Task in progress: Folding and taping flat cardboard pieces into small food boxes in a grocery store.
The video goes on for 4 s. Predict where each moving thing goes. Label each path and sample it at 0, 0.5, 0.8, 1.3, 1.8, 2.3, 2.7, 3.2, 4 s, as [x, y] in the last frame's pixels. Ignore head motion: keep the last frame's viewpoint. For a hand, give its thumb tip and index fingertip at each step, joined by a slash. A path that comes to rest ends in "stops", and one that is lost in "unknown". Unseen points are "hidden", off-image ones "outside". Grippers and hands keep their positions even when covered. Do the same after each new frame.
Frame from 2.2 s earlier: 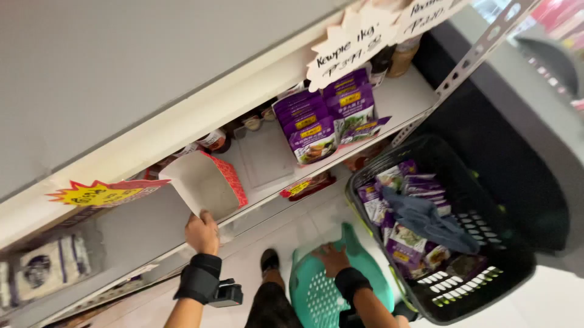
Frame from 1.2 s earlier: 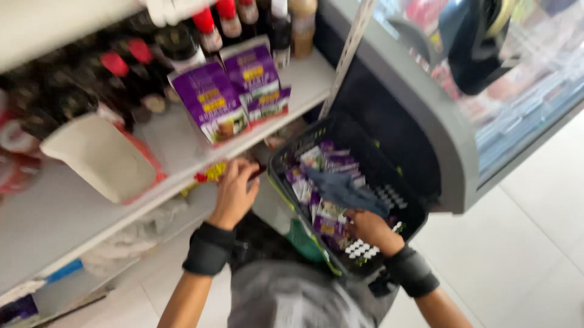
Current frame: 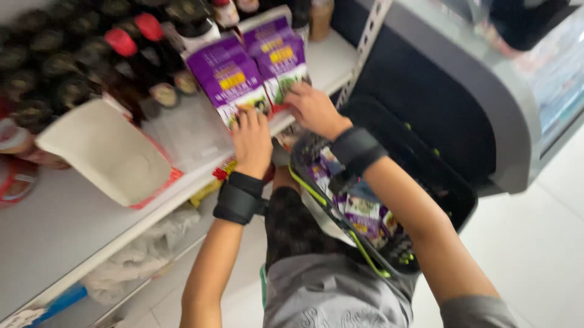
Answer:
red cardboard display box: [281, 77] [298, 92] [315, 97] [366, 146] [361, 141] [366, 120] [362, 116] [350, 126] [396, 145]
bunch of purple soup base packets: [279, 62] [303, 78] [324, 87] [375, 180] [409, 178] stops
left hand: [263, 126]/[258, 117] [304, 122]/[295, 98] [303, 121]/[274, 102] [341, 138]/[328, 122] [341, 168]/[321, 128] [339, 156]/[314, 110] [329, 147]/[342, 126] [302, 142]/[336, 129] [367, 192]/[332, 137]
right hand: [295, 114]/[287, 105] [318, 124]/[312, 117] [333, 138]/[328, 133] [373, 157]/[376, 144] [389, 147]/[379, 145] [388, 176]/[388, 166] [377, 184]/[381, 171] [406, 173]/[407, 166] [479, 120]/[500, 98]

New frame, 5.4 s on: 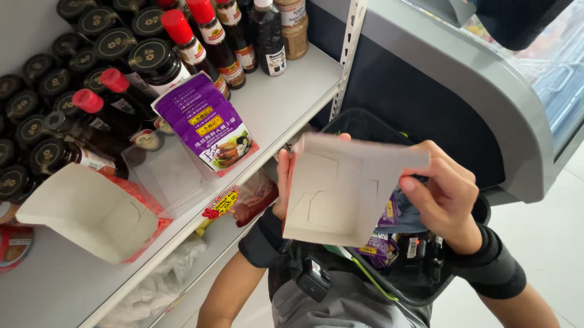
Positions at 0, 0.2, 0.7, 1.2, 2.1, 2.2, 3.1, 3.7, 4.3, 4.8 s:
red cardboard display box: [342, 190] [349, 170] [366, 134] [366, 144] [356, 147] [353, 144] [287, 88] [273, 89] stops
left hand: [281, 147]/[339, 139] [282, 148]/[334, 142] [350, 187]/[314, 126] [345, 174]/[320, 133] [335, 162]/[315, 132] [334, 162]/[311, 132] [283, 165]/[270, 147] [461, 132]/[464, 111] [515, 39]/[519, 16] [515, 28]/[520, 8]
right hand: [400, 181]/[399, 172] [411, 173]/[411, 164] [378, 176]/[374, 156] [370, 175]/[361, 162] [378, 152]/[363, 149] [375, 150]/[363, 151] [274, 121]/[278, 113] outside [547, 0]/[535, 13] outside

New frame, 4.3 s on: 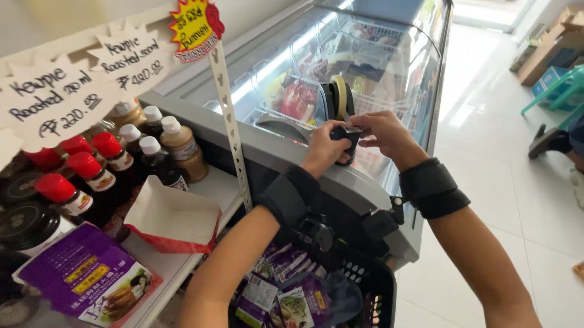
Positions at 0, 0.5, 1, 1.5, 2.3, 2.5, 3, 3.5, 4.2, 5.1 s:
red cardboard display box: [175, 219] [175, 219] [175, 219] [175, 219] [175, 219] [173, 216] [287, 250] [281, 246] [295, 254] [294, 263]
strip of clear tape: hidden hidden [348, 126] [352, 129] [349, 160] [348, 169] [344, 198] [330, 252] [319, 259] hidden
left hand: [348, 141]/[347, 126] [345, 135]/[344, 122] [338, 116]/[341, 125] [348, 123]/[338, 127] [193, 270]/[185, 261] [164, 294]/[156, 288] [255, 269]/[236, 233] [245, 262]/[220, 235] [283, 250]/[262, 211] [294, 262]/[274, 219]
right hand: [354, 117]/[353, 125] [358, 114]/[356, 118] [357, 134]/[354, 137] [354, 139]/[354, 141] [217, 248]/[212, 234] [193, 258]/[181, 215] [319, 242]/[333, 201] [315, 264]/[335, 252] [328, 255]/[329, 247] [309, 268]/[314, 264]

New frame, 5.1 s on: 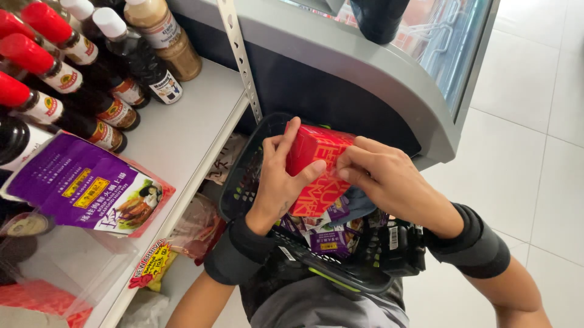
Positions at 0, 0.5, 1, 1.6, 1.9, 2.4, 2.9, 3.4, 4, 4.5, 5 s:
red cardboard display box: [319, 169] [330, 165] [327, 147] [319, 140] [308, 137] [320, 127] [329, 144] [332, 143] [336, 145] [341, 150] [334, 141]
left hand: [323, 168]/[295, 120] [327, 169]/[298, 122] [328, 170]/[292, 121] [322, 162]/[282, 119] [304, 156]/[258, 113] [311, 165]/[263, 122] [308, 170]/[274, 124] [315, 176]/[278, 126] [320, 163]/[284, 121] [317, 155]/[291, 119] [315, 156]/[276, 119]
right hand: [342, 174]/[348, 170] [344, 170]/[349, 167] [341, 167]/[350, 163] [333, 158]/[345, 157] [345, 144]/[361, 148] [304, 156]/[380, 79] [333, 163]/[382, 89] [336, 155]/[374, 93] [330, 174]/[361, 110] [326, 169]/[365, 100] [317, 166]/[352, 103]

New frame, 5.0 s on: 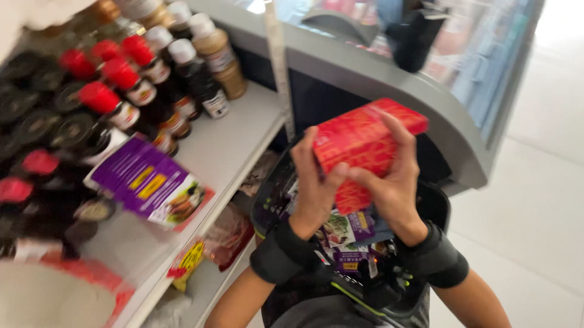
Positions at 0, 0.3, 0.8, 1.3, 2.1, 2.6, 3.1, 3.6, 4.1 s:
red cardboard display box: [363, 150] [358, 158] [359, 162] [312, 154] [320, 163] [262, 118] [282, 110] [236, 109] [236, 109]
left hand: [344, 163]/[310, 129] [328, 168]/[309, 133] [325, 173]/[310, 133] [273, 154]/[309, 143] [260, 155]/[291, 126] [249, 143]/[217, 123] [222, 167]/[203, 152] [258, 173]/[244, 159] [438, 24]/outside
right hand: [346, 172]/[383, 117] [351, 170]/[394, 117] [352, 169]/[384, 127] [402, 168]/[415, 155] [351, 159]/[379, 134] [365, 150]/[370, 123] [294, 164]/[292, 151] [287, 128]/[278, 117] outside/[450, 6]

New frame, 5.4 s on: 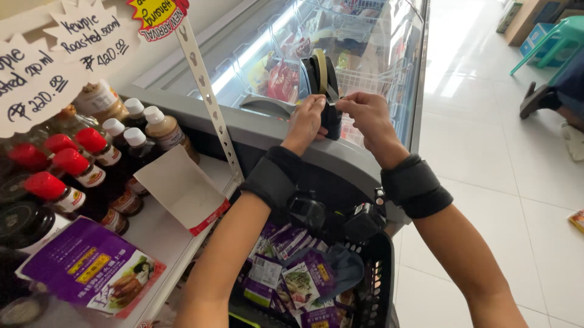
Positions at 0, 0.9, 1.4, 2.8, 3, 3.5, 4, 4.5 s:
red cardboard display box: [182, 190] [182, 190] [182, 190] [255, 246] [255, 251] [261, 250] [264, 257] [265, 257]
strip of clear tape: [333, 103] [343, 107] [354, 134] [286, 194] [286, 197] [280, 206] hidden hidden
left hand: [321, 99]/[326, 98] [338, 102]/[325, 107] [268, 163]/[253, 157] [260, 246]/[269, 243] [254, 240]/[263, 242] [266, 246]/[270, 241] [272, 252]/[277, 249] [265, 243]/[277, 248]
right hand: [340, 102]/[340, 107] [345, 117]/[350, 115] [351, 156]/[354, 142] [275, 266]/[291, 198] [275, 264]/[290, 199] [271, 268]/[282, 210] [283, 242]/[291, 206] [282, 242]/[291, 207]

